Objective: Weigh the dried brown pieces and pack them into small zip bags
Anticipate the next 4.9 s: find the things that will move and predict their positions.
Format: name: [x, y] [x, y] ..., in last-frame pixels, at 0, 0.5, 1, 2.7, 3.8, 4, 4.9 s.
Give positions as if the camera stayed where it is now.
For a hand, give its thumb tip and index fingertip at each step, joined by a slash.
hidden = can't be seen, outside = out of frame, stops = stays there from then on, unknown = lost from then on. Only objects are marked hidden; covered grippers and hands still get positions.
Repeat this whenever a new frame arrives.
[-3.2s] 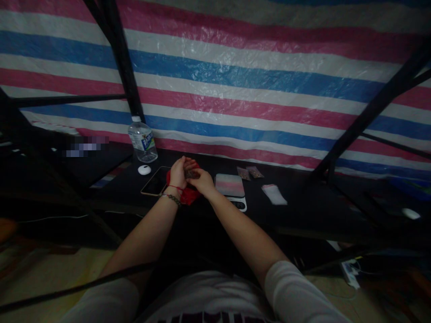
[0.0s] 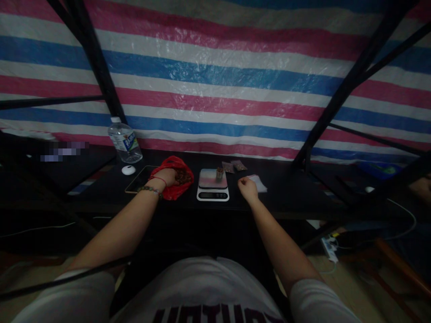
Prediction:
left hand: [182, 184]/[176, 181] [179, 183]/[178, 182] [176, 181]/[177, 180] [185, 183]/[188, 179] [181, 179]/[183, 179] [181, 177]/[183, 176] [204, 174]/[208, 171]

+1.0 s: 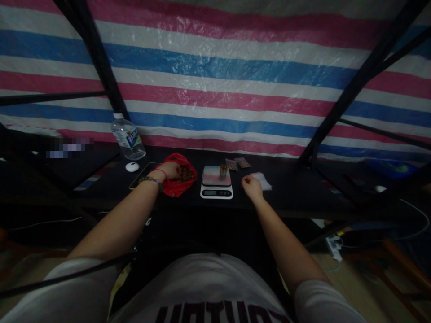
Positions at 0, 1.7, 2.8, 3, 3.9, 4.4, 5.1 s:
left hand: [179, 178]/[180, 177] [188, 180]/[191, 176] [184, 176]/[186, 176] [184, 174]/[187, 173] [207, 171]/[212, 168] unknown

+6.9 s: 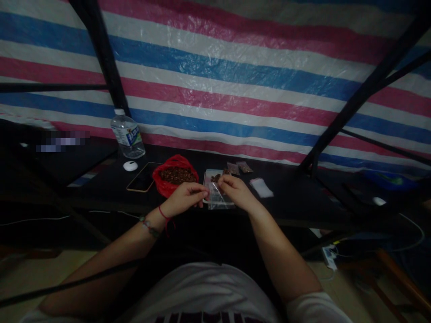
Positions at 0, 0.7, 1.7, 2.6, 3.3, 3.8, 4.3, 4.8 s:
small clear plastic cup: [227, 173] [227, 173] [227, 173] [227, 173] [227, 173] [227, 176] [219, 182] [218, 186]
small clear zip bag: [217, 195] [213, 197] [210, 196] [207, 198] [209, 191] stops
left hand: [209, 193]/[210, 197] [214, 195]/[212, 199] [205, 200]/[204, 205] [210, 211]/[211, 191] [213, 198]/[212, 185] [214, 198]/[211, 184] [213, 195]/[207, 181] [215, 198]/[210, 185]
right hand: [219, 182]/[219, 190] [211, 200]/[206, 201] [218, 198]/[208, 192] [207, 204]/[204, 197] [218, 185]/[216, 181] [223, 178]/[226, 172] [215, 190]/[216, 178] [216, 193]/[212, 180]

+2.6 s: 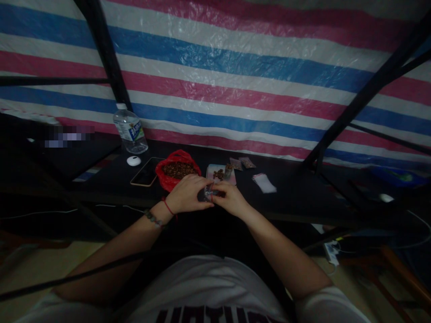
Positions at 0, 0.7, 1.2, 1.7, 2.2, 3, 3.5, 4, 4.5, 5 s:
small clear plastic cup: [228, 170] [228, 170] [229, 171] [221, 177] [220, 180] [245, 170] hidden hidden hidden hidden
small clear zip bag: [209, 193] [211, 186] [210, 184] [208, 182] [209, 185] [202, 180] [199, 179] [199, 181] [201, 180] [203, 177]
small bunch of dried brown pieces: [219, 175] [219, 175] [219, 175] [219, 175] [219, 175] [219, 175] [219, 175] [217, 174] [219, 175] [213, 168]
left hand: [213, 206]/[214, 185] [215, 193]/[214, 180] [217, 193]/[213, 179] [215, 190]/[209, 176] [218, 192]/[212, 180] [210, 183]/[205, 177] [206, 180]/[202, 176] [207, 182]/[203, 177] [207, 183]/[204, 178] [211, 181]/[206, 175]
right hand: [209, 198]/[207, 192] [220, 180]/[218, 176] [226, 173]/[228, 168] [218, 185]/[219, 174] [218, 188]/[215, 175] [241, 179]/[242, 170] [224, 169]/[222, 165] [217, 175]/[214, 176] [221, 177]/[215, 176] [216, 171]/[210, 169]

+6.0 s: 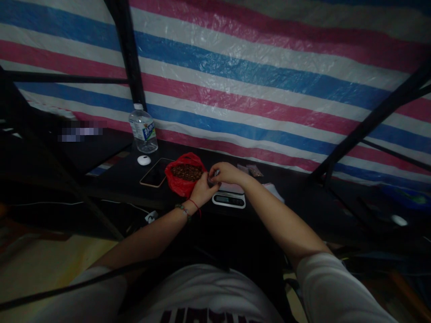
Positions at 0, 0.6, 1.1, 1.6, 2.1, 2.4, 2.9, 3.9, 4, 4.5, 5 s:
small clear zip bag: [212, 180] [211, 180] [212, 181] [212, 182] [213, 184] [222, 188] [229, 194] [226, 195] [226, 196] [226, 196] [226, 200]
left hand: [219, 184]/[214, 178] [219, 183]/[216, 175] [220, 185]/[215, 175] [221, 187]/[215, 175] [221, 189]/[218, 177] [226, 197]/[225, 182] [230, 201]/[230, 199] [223, 189]/[218, 190] [223, 189]/[219, 190] [224, 190]/[222, 191] [225, 193]/[224, 195]
right hand: [213, 180]/[210, 178] [227, 173]/[224, 171] [225, 179]/[224, 178] [224, 176]/[221, 175] [216, 182]/[213, 182] [230, 185]/[228, 186] [235, 188]/[236, 191] [234, 188]/[235, 189] [233, 189]/[233, 189] [230, 190]/[229, 191] [228, 193]/[225, 195]

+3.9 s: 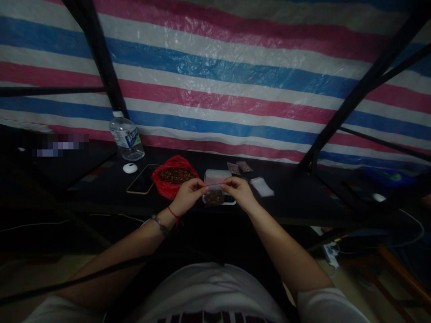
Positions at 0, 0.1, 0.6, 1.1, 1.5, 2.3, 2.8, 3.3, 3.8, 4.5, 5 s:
small clear plastic cup: [243, 182] [243, 182] [243, 182] [243, 182] [243, 182] [243, 182] [243, 182] [236, 174] [191, 175] [176, 179] [175, 177]
small clear zip bag: [214, 194] [214, 194] [214, 194] [214, 198] [214, 194] [232, 174] [239, 166] stops
left hand: [209, 188]/[206, 190] [210, 188]/[207, 190] [211, 189]/[210, 190] [213, 192]/[212, 194] [208, 188]/[208, 189] [198, 176]/[197, 173] [177, 175]/[178, 175] [159, 170]/[157, 163] [162, 168]/[162, 166] [159, 169]/[163, 166] [161, 169]/[165, 166]
right hand: [221, 186]/[222, 187] [220, 187]/[221, 186] [217, 189]/[217, 189] [215, 192]/[213, 193] [220, 187]/[221, 189] unknown

